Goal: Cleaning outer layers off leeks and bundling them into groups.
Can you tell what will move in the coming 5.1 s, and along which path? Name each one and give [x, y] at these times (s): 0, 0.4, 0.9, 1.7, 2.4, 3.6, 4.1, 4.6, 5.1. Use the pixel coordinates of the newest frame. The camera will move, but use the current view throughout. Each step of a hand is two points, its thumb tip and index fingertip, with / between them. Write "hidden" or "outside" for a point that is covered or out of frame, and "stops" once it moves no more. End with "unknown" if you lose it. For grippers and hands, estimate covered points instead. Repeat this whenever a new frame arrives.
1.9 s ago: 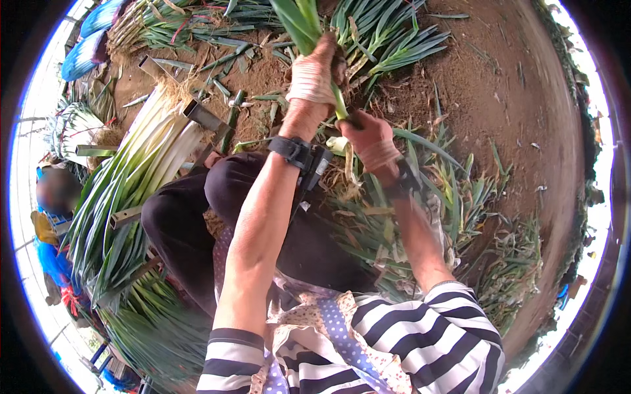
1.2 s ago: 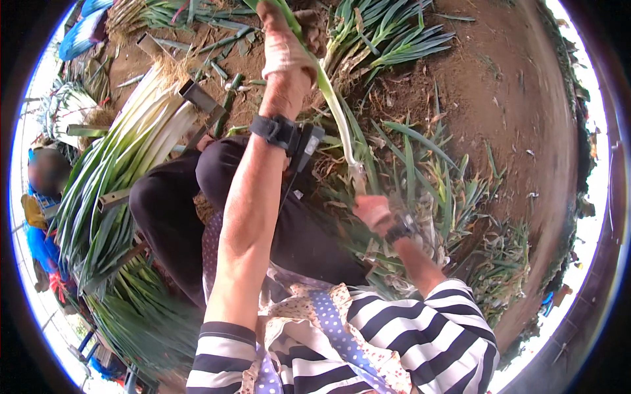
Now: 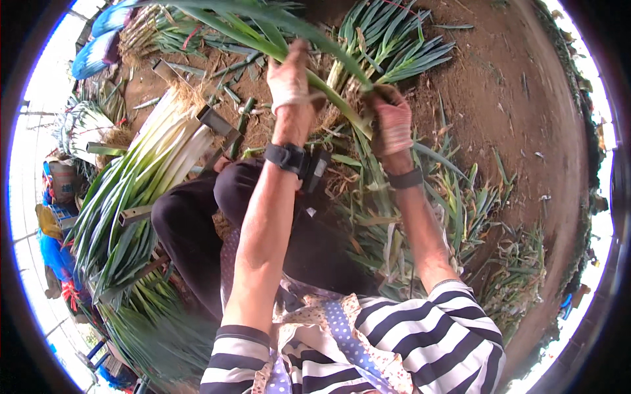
slender leek: [311, 79] [311, 109] [302, 108] [287, 100] [247, 81] [141, 160] [77, 300] [85, 353] hidden
left hand: [304, 46]/[295, 46] [262, 29]/[277, 48] [246, 30]/[265, 38] [246, 42]/[254, 53] [194, 55]/[214, 64] [94, 193]/[93, 191] [74, 312]/[75, 304] [75, 322]/[80, 319] [184, 58]/[199, 58]
right hand: [370, 95]/[371, 89] [411, 175]/[410, 177] [422, 242]/[429, 237] [365, 197]/[372, 185] [457, 262]/[456, 252] [403, 231]/[404, 223] [389, 217]/[390, 210] [383, 220]/[384, 214] [373, 172]/[375, 173]

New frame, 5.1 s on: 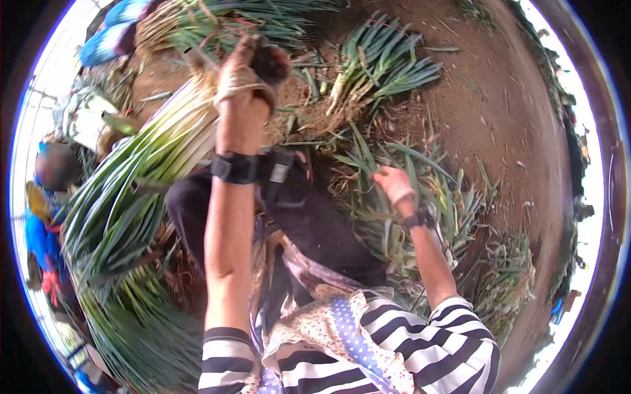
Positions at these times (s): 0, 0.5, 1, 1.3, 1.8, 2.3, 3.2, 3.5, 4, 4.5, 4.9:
leek with short splayed leaves: hidden [360, 52] [350, 47] [364, 58] [413, 77] [432, 59] [405, 66] [345, 88] [333, 91] [342, 82] [337, 81]
left hand: [244, 41]/[257, 44] [300, 66]/[311, 67] [312, 70]/[321, 76] [319, 75]/[324, 80] [387, 114]/[381, 121] [376, 125]/[371, 117] [333, 66]/[335, 77] [288, 53]/[308, 68] [301, 43]/[324, 63] [291, 45]/[326, 65] [287, 48]/[325, 64]
right hand: [376, 173]/[377, 175] [332, 110]/[340, 110] [333, 114]/[341, 112] [358, 141]/[360, 139] [402, 186]/[406, 176] [380, 160]/[383, 152] [363, 128]/[359, 120] [382, 176]/[379, 168] [408, 285]/[410, 278] [366, 127]/[372, 114] [344, 124]/[343, 117]

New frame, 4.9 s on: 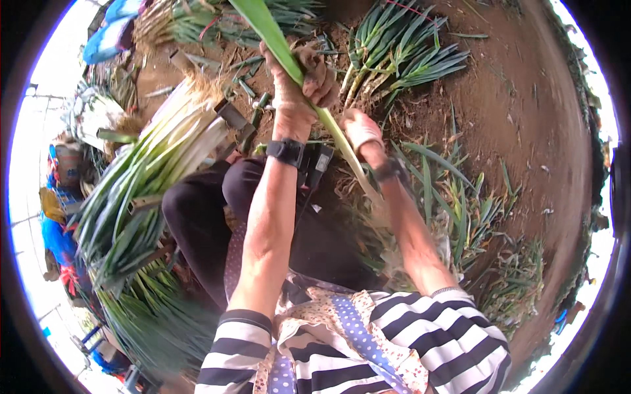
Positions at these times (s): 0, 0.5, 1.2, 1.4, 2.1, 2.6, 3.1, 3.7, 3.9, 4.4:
leek with short splayed leaves: [314, 97] [316, 95] [237, 93] [90, 145] [139, 148] hidden hidden hidden hidden hidden
thick leek with long broad leaves: hidden hidden hidden hidden hidden hidden [353, 53] [362, 44] [353, 47] [396, 52]
left hand: [261, 48]/[308, 64] [262, 51]/[306, 61] [162, 62]/[192, 57] [36, 173]/[53, 143] [156, 150]/[152, 157] [123, 127]/[136, 131] [284, 61]/[299, 69] [295, 63]/[309, 70] [300, 64]/[310, 71] [330, 70]/[338, 81]
right hand: [347, 119]/[347, 110] [339, 141]/[347, 131] [409, 233]/[419, 225] [399, 236]/[406, 226] [398, 245]/[408, 237] [389, 235]/[394, 232] [353, 130]/[350, 129] [332, 100]/[336, 104] [320, 104]/[328, 106] [402, 148]/[391, 152]

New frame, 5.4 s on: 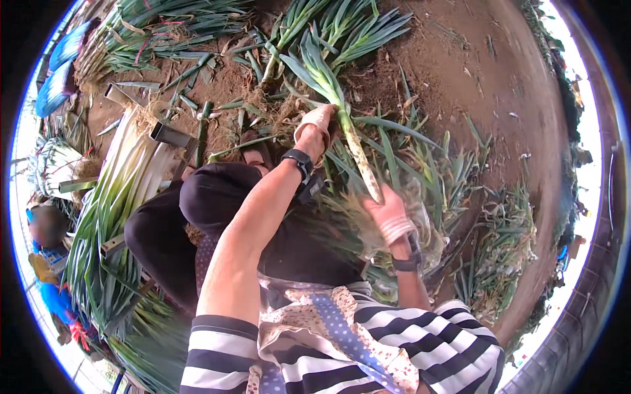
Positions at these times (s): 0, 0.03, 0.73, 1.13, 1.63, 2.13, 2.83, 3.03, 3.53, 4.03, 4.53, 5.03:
thick leek with long broad leaves: [342, 110] [338, 110] [383, 159] [316, 91] [264, 92] [258, 78] [256, 79] [253, 85] [222, 140] [249, 94] [240, 90] [243, 109]
left hand: [335, 108]/[338, 113] [334, 108]/[337, 114] [327, 90]/[337, 103] [285, 45]/[304, 48] [222, 46]/[267, 46] [210, 38]/[238, 38] [265, 41]/[256, 34] [267, 41]/[251, 35] [233, 35]/[231, 36] [172, 56]/[199, 40] [166, 73]/[221, 55] [175, 82]/[197, 61]
right hand: [364, 198]/[375, 191] [363, 198]/[374, 191] [400, 254]/[409, 236] [356, 144]/[369, 126] [362, 167]/[366, 168] [417, 191]/[428, 185] [300, 117]/[304, 92] [306, 124]/[311, 115] [372, 229]/[369, 228] [391, 191]/[390, 182] [275, 94]/[276, 78] [340, 141]/[333, 129]

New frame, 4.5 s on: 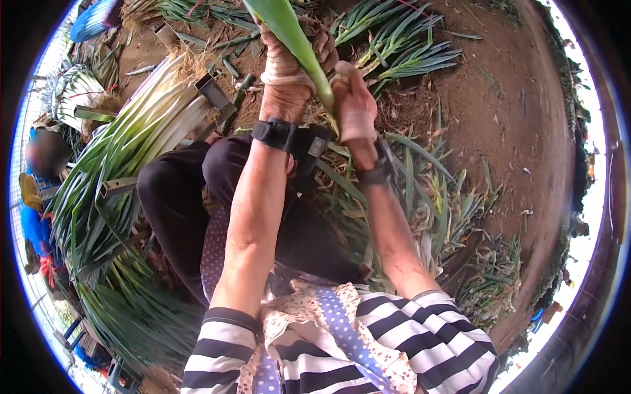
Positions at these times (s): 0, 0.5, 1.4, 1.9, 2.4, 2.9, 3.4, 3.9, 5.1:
thick leek with long broad leaves: [314, 69] [303, 96] [235, 60] [35, 149] [90, 126] [96, 136] [95, 146] [121, 122] [105, 130]
left hand: [246, 25]/[305, 30] [263, 35]/[294, 25] [167, 44]/[214, 20] unknown
right hand: [332, 86]/[337, 72] [379, 149]/[374, 136] [366, 176]/[374, 154] [220, 47]/[204, 28] [167, 60]/[166, 57] [186, 65]/[187, 62] [186, 64]/[184, 63] [189, 66]/[186, 64] [183, 67]/[181, 65]

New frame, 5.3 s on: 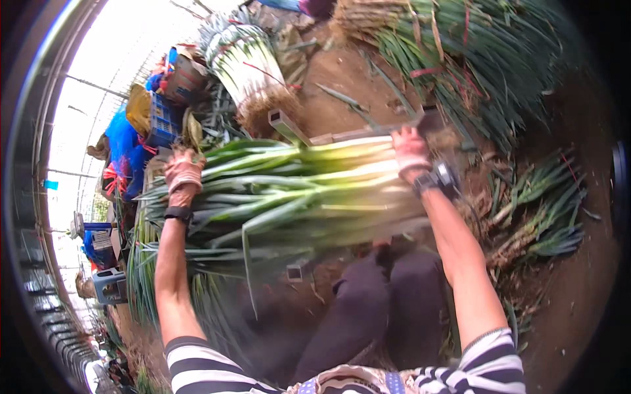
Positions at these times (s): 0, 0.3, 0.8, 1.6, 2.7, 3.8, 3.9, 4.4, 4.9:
large leek with dirty stalk: hidden hidden hidden [568, 319] [567, 297] hidden hidden hidden [535, 292]
left hand: [205, 161]/[190, 155] [253, 233]/[239, 200] [213, 191]/[222, 174] [560, 282]/[571, 262] [538, 255]/[540, 247] [559, 254]/[557, 259] [552, 279]/[546, 286] [549, 219]/[545, 231] [565, 248]/[557, 258]
right hand: [397, 141]/[395, 138] [396, 133]/[396, 130] [400, 126]/[400, 126] [479, 317]/[477, 315] [476, 304]/[486, 291] [481, 363]/[492, 353] [497, 351]/[505, 340] [481, 361]/[490, 356] [514, 329]/[534, 312]

